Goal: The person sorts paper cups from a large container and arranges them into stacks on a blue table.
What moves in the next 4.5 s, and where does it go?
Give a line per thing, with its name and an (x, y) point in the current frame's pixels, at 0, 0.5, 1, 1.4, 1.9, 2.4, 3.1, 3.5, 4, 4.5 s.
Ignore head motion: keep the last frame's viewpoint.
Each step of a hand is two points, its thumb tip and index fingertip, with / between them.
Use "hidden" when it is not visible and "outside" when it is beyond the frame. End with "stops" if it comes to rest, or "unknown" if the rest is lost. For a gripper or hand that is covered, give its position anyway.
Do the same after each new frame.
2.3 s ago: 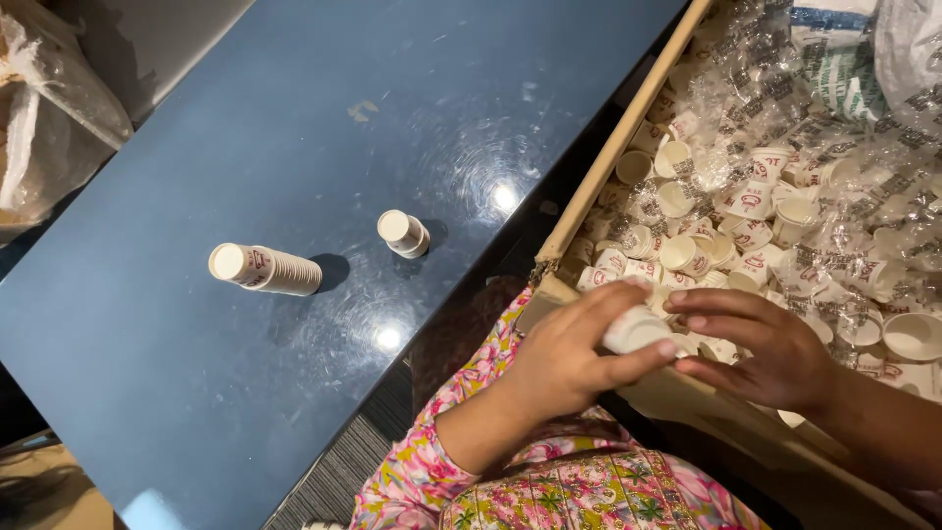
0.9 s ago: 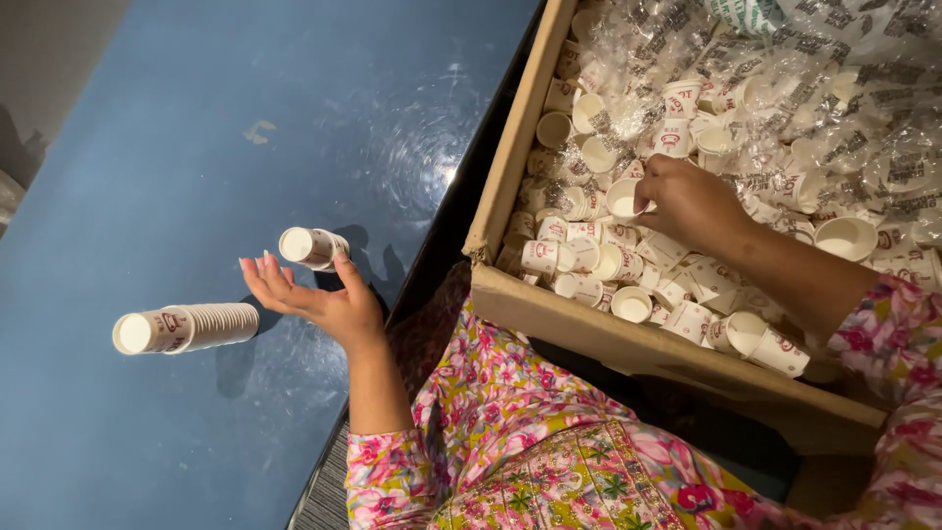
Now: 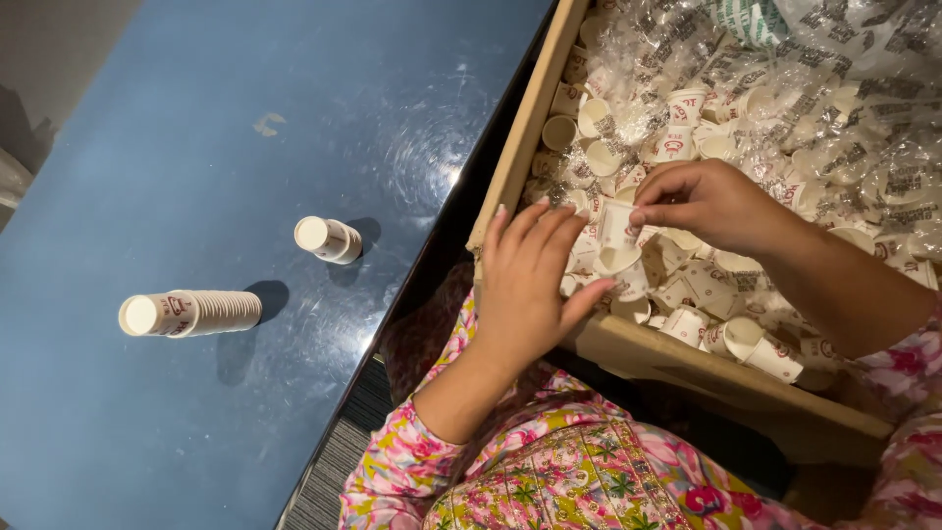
shorter stack of paper cups: (331, 240) (331, 240) (331, 240) (331, 240) (331, 240) (331, 240) (331, 240) (344, 252) (334, 295) (293, 288)
white printed paper cup: (620, 230) (501, 230) (331, 238) (323, 234) (323, 234) (323, 234) hidden hidden hidden hidden
white printed paper cup: hidden hidden hidden (613, 245) (615, 236) (636, 200) (309, 248) (315, 254) (288, 313) (244, 306)
left hand: (611, 282)/(579, 214) (494, 263)/(472, 229) (334, 232)/(307, 215) (364, 239)/(283, 228) (591, 260)/(578, 213) (616, 277)/(594, 179) (341, 250)/(310, 217) (364, 249)/(339, 226) (373, 297)/(317, 273) (355, 306)/(279, 298)
right hand: (638, 223)/(637, 221) (624, 238)/(608, 213) (633, 288)/(618, 264) (641, 261)/(640, 253) (633, 237)/(638, 236) (660, 198)/(653, 200) (650, 229)/(625, 206) (624, 230)/(601, 206) (381, 285)/(347, 247) (327, 287)/(298, 255)

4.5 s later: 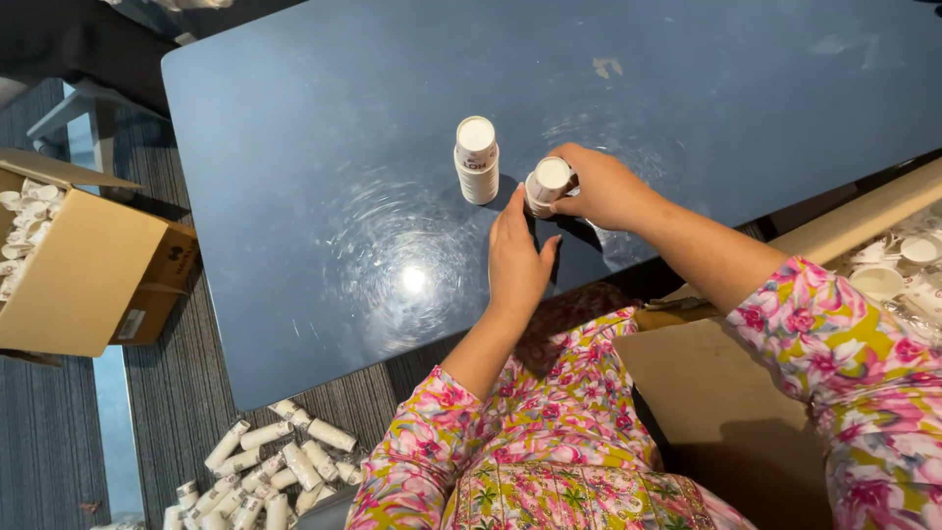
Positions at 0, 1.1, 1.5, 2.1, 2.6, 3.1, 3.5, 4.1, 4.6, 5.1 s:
tall stack of paper cups: (477, 162) (477, 162) (477, 162) (477, 162) (477, 162) (477, 162) (477, 162) (477, 162) (477, 162) (495, 169)
shorter stack of paper cups: (546, 190) (541, 142) (559, 151) (559, 151) (559, 151) (559, 151) (559, 151) (559, 151) (549, 161) (539, 167)
white printed paper cup: (551, 177) (556, 125) (711, 134) (711, 134) hidden hidden hidden hidden hidden hidden
white printed paper cup: hidden hidden (838, 434) (894, 258) (551, 145) (550, 122) (551, 140) (551, 140) hidden hidden
white printed paper cup: hidden hidden hidden hidden hidden hidden hidden (634, 239) (555, 139) (545, 150)
left hand: (557, 241)/(518, 188) (552, 169)/(522, 166) (706, 287)/(718, 262) (885, 291)/(902, 220) (558, 166)/(566, 103) (558, 138)/(550, 78) (587, 180)/(564, 127) (613, 264)/(609, 204) (509, 200)/(441, 158) (510, 205)/(470, 162)
right hand: (551, 208)/(549, 167) (846, 399)/(841, 377) (830, 431)/(824, 413) (933, 349)/outside (757, 330)/(769, 303) (753, 335)/(758, 312) (792, 326)/(791, 318) (633, 269)/(631, 212) (558, 161)/(561, 128) (546, 178)/(550, 137)

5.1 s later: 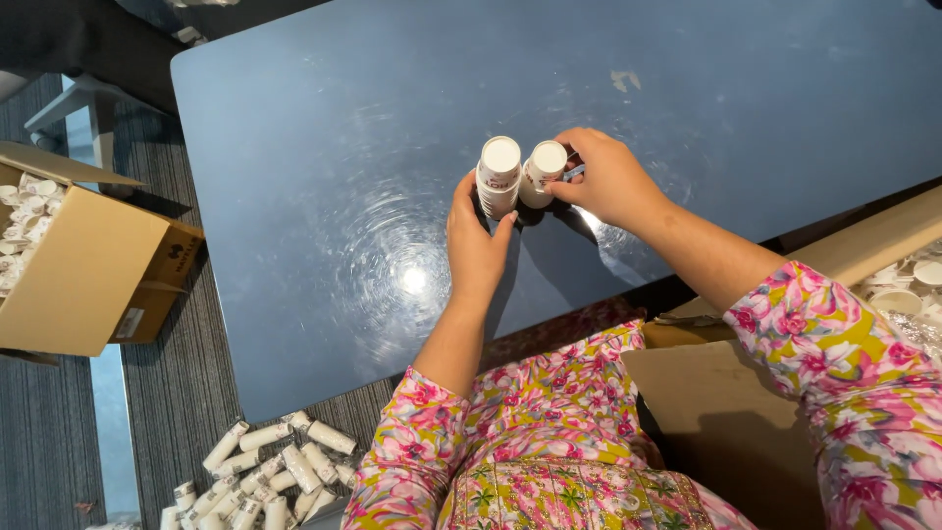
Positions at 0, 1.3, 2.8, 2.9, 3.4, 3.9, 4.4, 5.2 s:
tall stack of paper cups: (497, 180) (481, 159) stops
shorter stack of paper cups: (542, 178) (567, 171) stops
white printed paper cup: (548, 162) (604, 156) hidden hidden hidden hidden hidden hidden
white printed paper cup: hidden outside (541, 146) (538, 151) (586, 149) stops
left hand: (513, 215)/(473, 172) (863, 341)/(907, 283) (532, 154)/(524, 112) (531, 164)/(522, 124) (766, 314)/(789, 281) (889, 335)/(934, 261) (871, 327)/(921, 259) (837, 349)/(840, 314)
right hand: (548, 189)/(553, 148) (916, 295)/(908, 274) (861, 374)/(873, 356) (860, 372)/(872, 356) (778, 389)/(779, 372) (786, 347)/(781, 331) (804, 316)/(809, 285) (782, 344)/(774, 336)

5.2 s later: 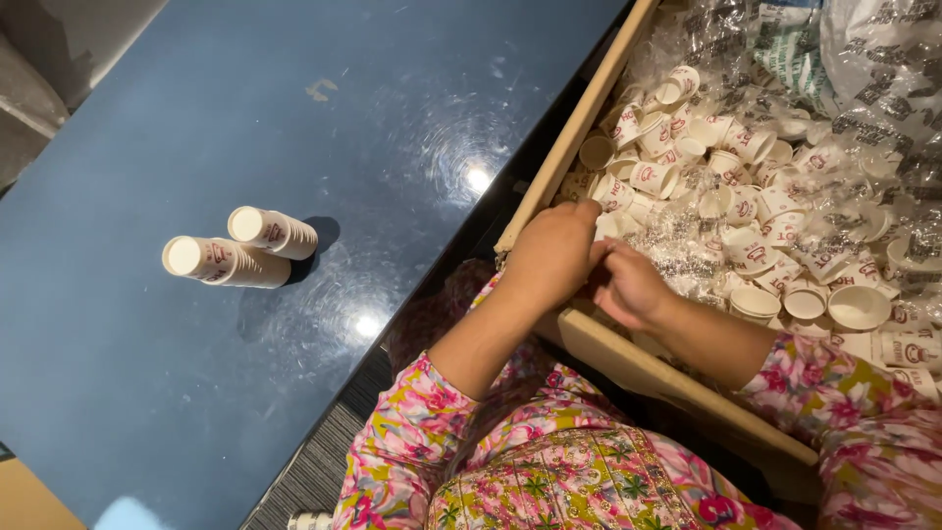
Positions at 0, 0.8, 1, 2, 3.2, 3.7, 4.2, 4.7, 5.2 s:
tall stack of paper cups: (227, 262) (227, 262) (227, 262) (227, 262) (227, 262) (230, 270) (234, 278) (238, 287) (256, 271)
white printed paper cup: hidden (395, 200) (247, 220) (264, 237) (264, 237) hidden hidden hidden hidden
white printed paper cup: hidden hidden hidden hidden (607, 295) (240, 240) (276, 253) (293, 235) (293, 235)
left hand: (607, 244)/(593, 213) (429, 221)/(370, 183) (272, 228)/(224, 190) (507, 290)/(502, 265) (612, 333)/(585, 278) (278, 248)/(206, 223) (318, 250)/(249, 246) (305, 288)/(202, 252) (329, 276)/(269, 224)
right hand: (594, 251)/(584, 248) (579, 351)/(554, 297) (576, 359)/(549, 311) (623, 296)/(621, 270) (640, 311)/(650, 275) (580, 371)/(555, 332) (581, 369)/(558, 336) (543, 337)/(515, 302) (605, 290)/(586, 256)

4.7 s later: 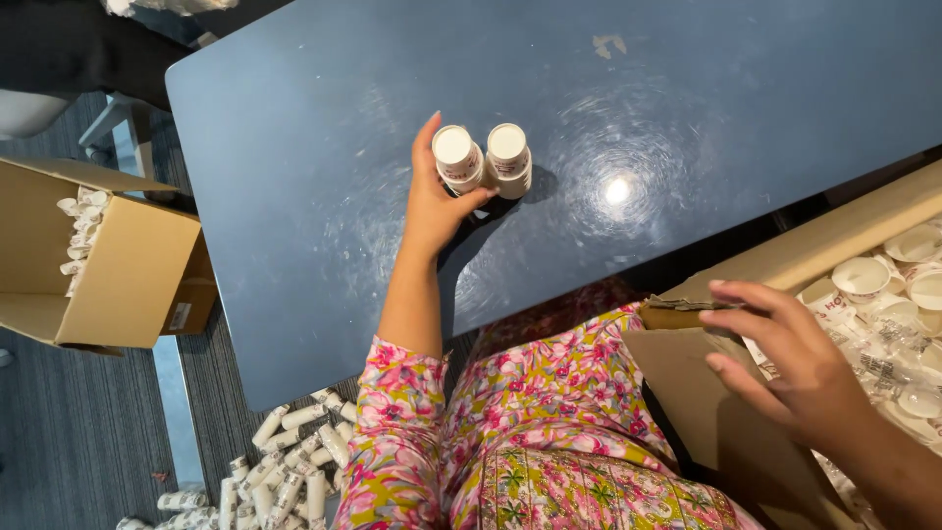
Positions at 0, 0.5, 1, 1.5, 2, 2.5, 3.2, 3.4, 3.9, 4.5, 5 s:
tall stack of paper cups: (459, 162) (480, 157) (493, 161) stops
white printed paper cup: hidden hidden hidden (857, 316) (623, 272) (524, 141) (549, 130) stops
white printed paper cup: hidden hidden hidden hidden hidden hidden hidden hidden (850, 232) (794, 262) (581, 134)
left hand: (494, 194)/(431, 117) (512, 195)/(489, 121) (485, 230)/(459, 164) (475, 252)/(465, 236) (635, 312)/(599, 216) (516, 188)/(433, 117) (517, 193)/(436, 125) (482, 201)/(431, 188) (835, 285)/(870, 218) (773, 298)/(773, 241) (507, 212)/(408, 198)
right hand: (713, 361)/(709, 314) (805, 354)/(806, 311) (803, 347)/(796, 323) (859, 321)/(856, 286) (661, 319)/(637, 255) (535, 169)/(512, 106) (781, 184)/(792, 107) outside (840, 272)/(840, 235) (797, 292)/(816, 220) (594, 169)/(593, 100)

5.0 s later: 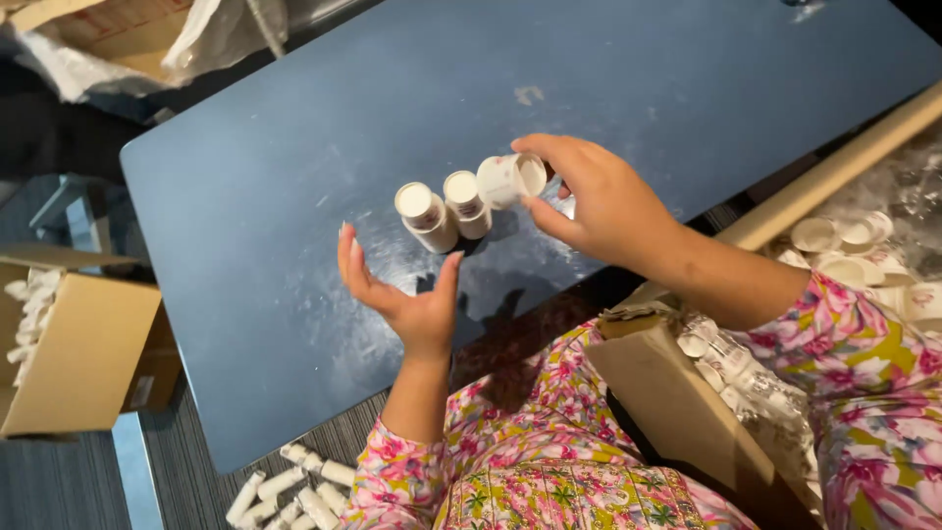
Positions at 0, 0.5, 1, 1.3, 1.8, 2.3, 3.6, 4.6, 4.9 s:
white printed paper cup: (511, 180) (445, 187) (458, 194) (466, 194) (465, 183) (465, 183) hidden hidden hidden
left hand: (459, 253)/(361, 251) (454, 239)/(408, 198) (454, 237)/(417, 201) (459, 238)/(410, 202) (461, 246)/(383, 204) (617, 307)/(595, 285) (481, 249)/(372, 225) (463, 230)/(414, 186) (466, 229)/(427, 195)
right hand: (531, 207)/(521, 147) (466, 200)/(441, 156) (472, 217)/(450, 172) (484, 236)/(464, 144) (693, 206)/(681, 145) (830, 358)/(822, 317) (483, 207)/(464, 146) (486, 227)/(468, 142) (481, 225)/(470, 179)

